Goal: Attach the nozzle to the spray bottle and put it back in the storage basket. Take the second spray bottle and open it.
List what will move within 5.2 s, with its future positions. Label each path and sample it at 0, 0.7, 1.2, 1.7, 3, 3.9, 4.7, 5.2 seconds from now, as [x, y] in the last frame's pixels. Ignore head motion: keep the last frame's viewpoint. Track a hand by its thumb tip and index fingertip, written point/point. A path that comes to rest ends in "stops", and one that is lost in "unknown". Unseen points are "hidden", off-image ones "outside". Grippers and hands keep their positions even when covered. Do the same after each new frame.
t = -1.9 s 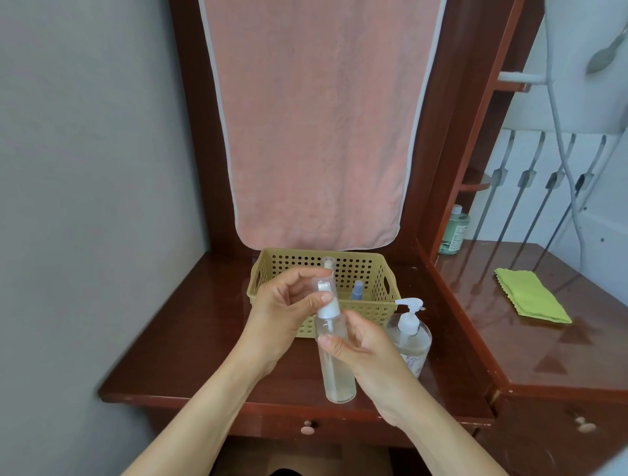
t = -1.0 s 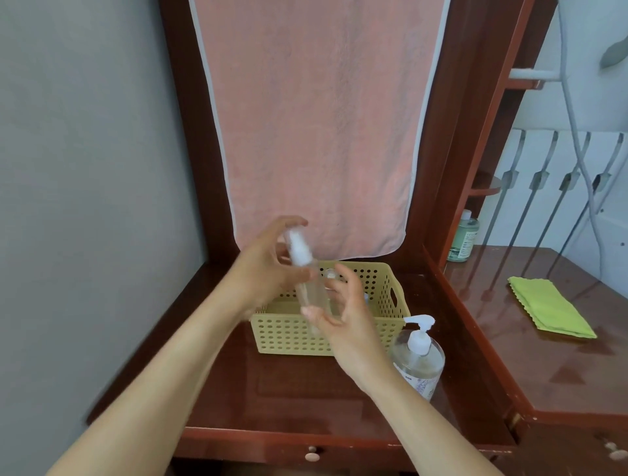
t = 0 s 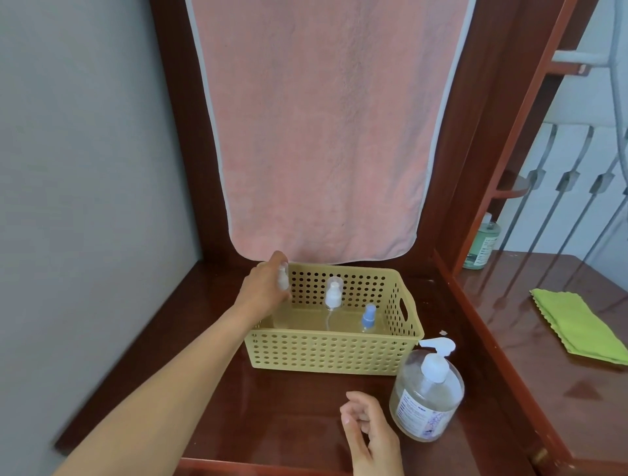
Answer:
clear spray bottle: [333, 315] [333, 315] [335, 313] [332, 287] [319, 408] [283, 423] [310, 433] [309, 448]
white spray nozzle with tube: [334, 297] [334, 297] [336, 292] [324, 261] [340, 385] [295, 368] [307, 365] [330, 378]
small clear plastic cap: [336, 285] [336, 285] [336, 283] [320, 253] [364, 368] [324, 388] hidden hidden
left hand: [285, 291]/[287, 267] [286, 296]/[288, 258] [351, 307]/[336, 273] [330, 272]/[330, 267] [340, 413]/[337, 370] [308, 393]/[303, 355] [326, 393]/[328, 363] [338, 413]/[326, 347]
right hand: [340, 418]/[337, 395] [339, 420]/[338, 394] [340, 422]/[339, 392] [341, 418]/[338, 391] [343, 365]/[346, 342] [314, 396]/[316, 378] [306, 431]/[301, 405] [306, 371]/[319, 373]

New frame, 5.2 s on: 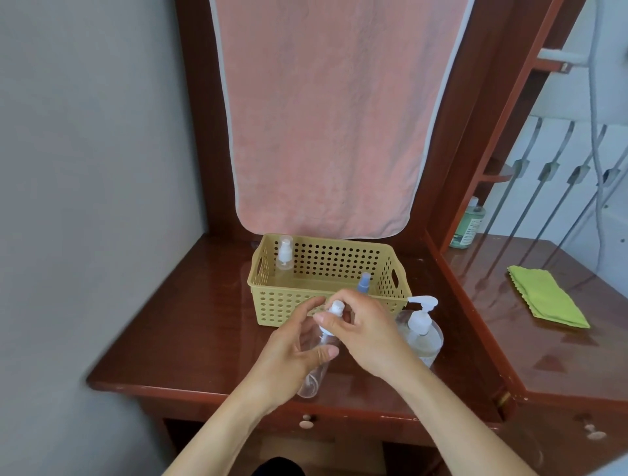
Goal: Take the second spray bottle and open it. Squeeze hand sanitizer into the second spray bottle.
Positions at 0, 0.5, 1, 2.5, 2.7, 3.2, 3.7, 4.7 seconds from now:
clear spray bottle: [316, 365] [312, 360] [309, 360] [215, 326] [224, 336] [239, 344] [279, 340] [387, 307]
white spray nozzle with tube: [333, 316] [331, 315] [326, 313] [289, 354] [266, 349] [280, 333] [298, 336] [298, 336]
left hand: [337, 349]/[328, 298] [334, 348]/[325, 295] [329, 346]/[320, 298] [237, 326]/[227, 297] [244, 331]/[235, 302] [257, 336]/[251, 312] [296, 334]/[293, 303] [402, 315]/[404, 288]
right hand: [312, 313]/[323, 316] [320, 329]/[315, 282] [319, 324]/[313, 273] [287, 368]/[283, 358] [289, 362]/[280, 358] [303, 355]/[292, 339] [355, 316]/[342, 298] [416, 298]/[418, 305]

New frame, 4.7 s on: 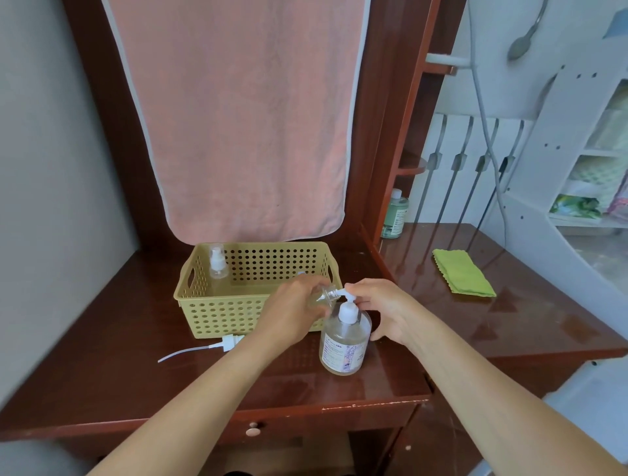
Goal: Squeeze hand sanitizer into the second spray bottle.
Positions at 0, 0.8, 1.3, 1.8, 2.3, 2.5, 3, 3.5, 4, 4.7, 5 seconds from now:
left hand: [330, 307]/[331, 281] [335, 315]/[337, 289] [335, 313]/[338, 288] [337, 315]/[339, 297] [336, 313]/[337, 292] [334, 309]/[331, 286] [335, 312]/[336, 290] [334, 311]/[331, 283] [335, 314]/[334, 288] stops

